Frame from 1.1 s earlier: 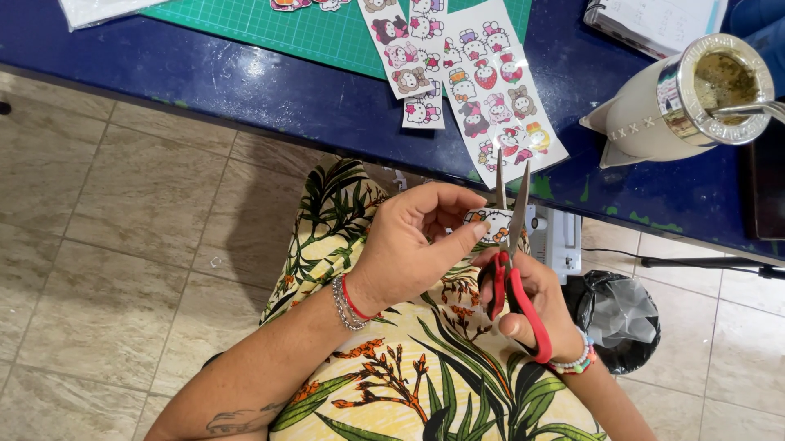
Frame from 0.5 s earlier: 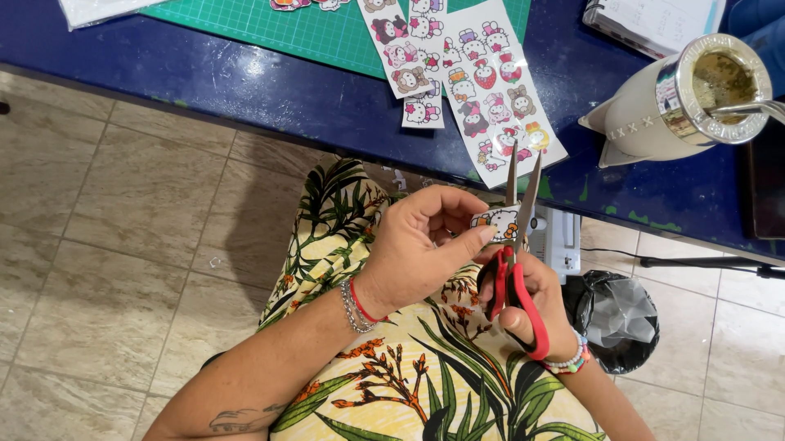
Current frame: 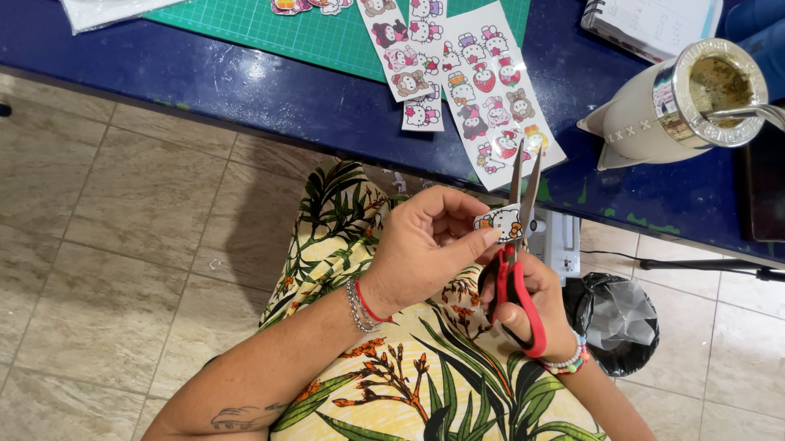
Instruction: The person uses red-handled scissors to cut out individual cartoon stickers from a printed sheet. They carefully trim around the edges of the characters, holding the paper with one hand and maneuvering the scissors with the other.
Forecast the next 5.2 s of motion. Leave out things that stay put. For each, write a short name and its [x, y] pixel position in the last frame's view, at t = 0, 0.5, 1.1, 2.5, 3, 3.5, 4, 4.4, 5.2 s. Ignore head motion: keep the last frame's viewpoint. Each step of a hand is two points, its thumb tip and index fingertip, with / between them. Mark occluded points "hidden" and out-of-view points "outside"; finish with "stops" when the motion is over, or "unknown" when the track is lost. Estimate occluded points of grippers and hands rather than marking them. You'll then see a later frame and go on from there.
small Hello Kitty sticker with orange outfit: [498, 224] [490, 213] [491, 212] [492, 206] [490, 203] [496, 211] [497, 212] [496, 212] [490, 218]
left hand: [497, 236]/[488, 213] [482, 218]/[481, 202] [474, 217]/[490, 208] [485, 220]/[484, 204] [480, 211]/[488, 196] [483, 221]/[491, 207] [490, 225]/[489, 212] [488, 225]/[487, 205] [480, 226]/[489, 208]
right hand: [502, 314]/[482, 265] [503, 331]/[473, 257] [500, 319]/[472, 255] [503, 316]/[480, 261] [499, 316]/[479, 267] [507, 318]/[476, 259] [507, 316]/[480, 260] [500, 322]/[477, 260] [500, 331]/[473, 266]

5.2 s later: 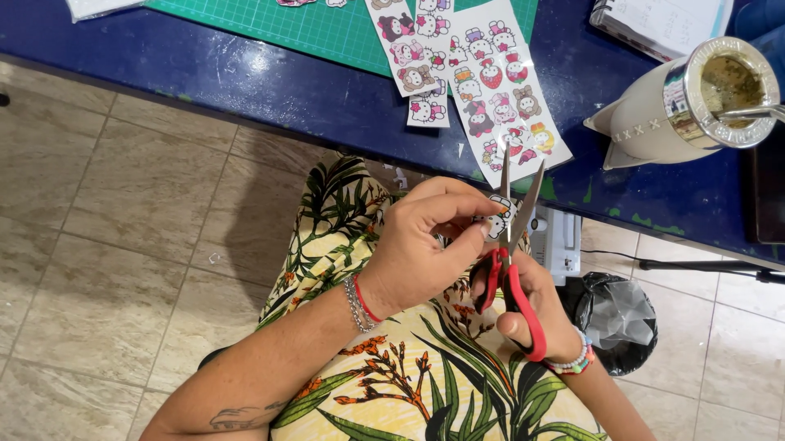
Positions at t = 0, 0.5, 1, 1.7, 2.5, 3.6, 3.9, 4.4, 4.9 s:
small Hello Kitty sticker with orange outfit: [495, 216] [496, 214] [498, 215] [500, 220] [500, 219] [497, 224] [507, 226] [513, 228] [501, 224]
left hand: [485, 223]/[494, 205] [486, 222]/[497, 202] [490, 224]/[499, 205] [496, 229]/[502, 208] [493, 227]/[501, 206] [486, 227]/[498, 209] [496, 233]/[500, 213] [501, 240]/[506, 224] [490, 227]/[502, 213]
right hand: [503, 329]/[476, 263] [498, 328]/[479, 271] [499, 327]/[479, 267] [504, 322]/[483, 281] [505, 321]/[482, 286] [507, 325]/[477, 266] [508, 319]/[482, 276] [510, 320]/[489, 281] [502, 322]/[483, 274]

